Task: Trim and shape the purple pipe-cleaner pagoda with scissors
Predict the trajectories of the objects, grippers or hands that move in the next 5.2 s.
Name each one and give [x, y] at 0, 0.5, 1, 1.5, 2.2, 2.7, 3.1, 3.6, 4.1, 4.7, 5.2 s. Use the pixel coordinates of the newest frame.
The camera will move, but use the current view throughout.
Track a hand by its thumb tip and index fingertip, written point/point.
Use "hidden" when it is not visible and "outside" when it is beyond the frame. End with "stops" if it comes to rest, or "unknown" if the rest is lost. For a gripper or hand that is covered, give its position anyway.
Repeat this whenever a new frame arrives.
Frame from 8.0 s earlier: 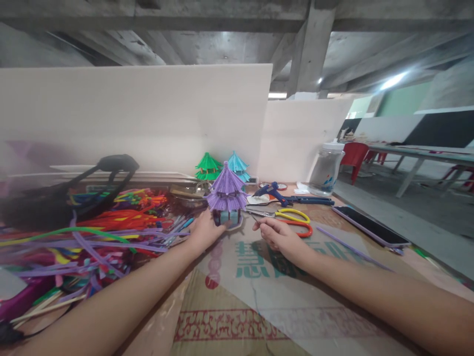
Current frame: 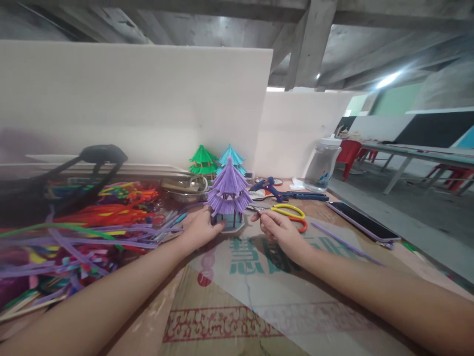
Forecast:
right hand: [258, 213]/[251, 222] [261, 211]/[253, 222] [261, 212]/[257, 223] [260, 210]/[256, 221] [260, 210]/[258, 220] stops

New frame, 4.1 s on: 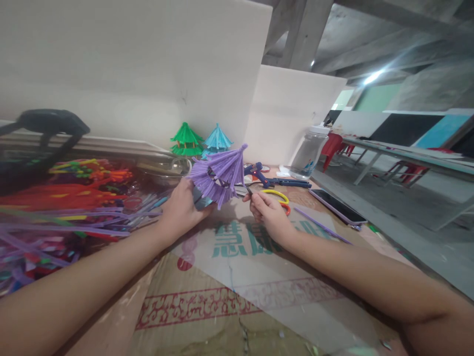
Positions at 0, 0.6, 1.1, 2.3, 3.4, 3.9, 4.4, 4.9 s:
left hand: [212, 203]/[202, 185] [212, 203]/[202, 184] [211, 203]/[202, 185] [212, 202]/[203, 182] [211, 200]/[203, 190] [211, 208]/[205, 211] [214, 208]/[210, 199] [212, 209]/[211, 194]
right hand: [249, 192]/[244, 202] [247, 193]/[244, 203] [249, 192]/[243, 202] [248, 192]/[243, 202] [250, 190]/[244, 200] [249, 191]/[242, 200] [251, 189]/[247, 190] [259, 191]/[256, 188]

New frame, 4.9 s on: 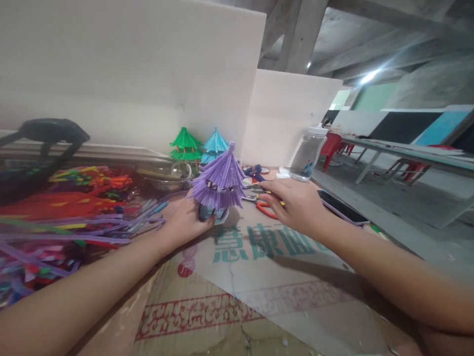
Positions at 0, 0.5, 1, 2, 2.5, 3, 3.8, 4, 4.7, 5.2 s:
left hand: [212, 213]/[211, 197] [212, 214]/[209, 200] [213, 215]/[207, 204] [214, 216]/[208, 205] [215, 215]/[210, 205] [214, 215]/[210, 202] [214, 215]/[209, 205] stops

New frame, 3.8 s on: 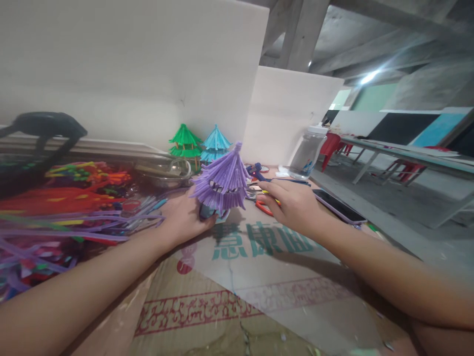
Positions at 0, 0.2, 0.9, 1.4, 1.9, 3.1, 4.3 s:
left hand: [214, 213]/[209, 202] [213, 213]/[209, 202] [214, 213]/[210, 205] [213, 211]/[209, 204] [210, 206]/[207, 183] [206, 199]/[206, 177] [206, 199]/[207, 177]
right hand: [261, 193]/[254, 187] [261, 192]/[256, 189] [261, 192]/[256, 189] [260, 194]/[257, 187] [241, 207]/[238, 218] [251, 195]/[245, 207] [248, 198]/[244, 210]

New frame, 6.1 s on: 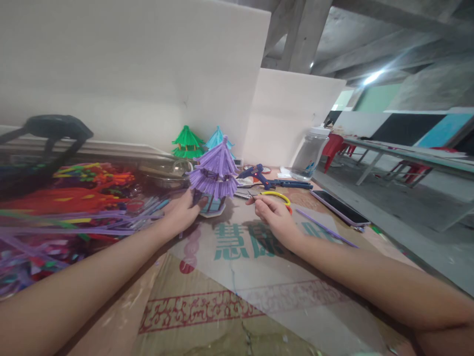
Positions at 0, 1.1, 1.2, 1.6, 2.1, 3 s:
left hand: [205, 197]/[203, 190] [213, 206]/[212, 190] unknown

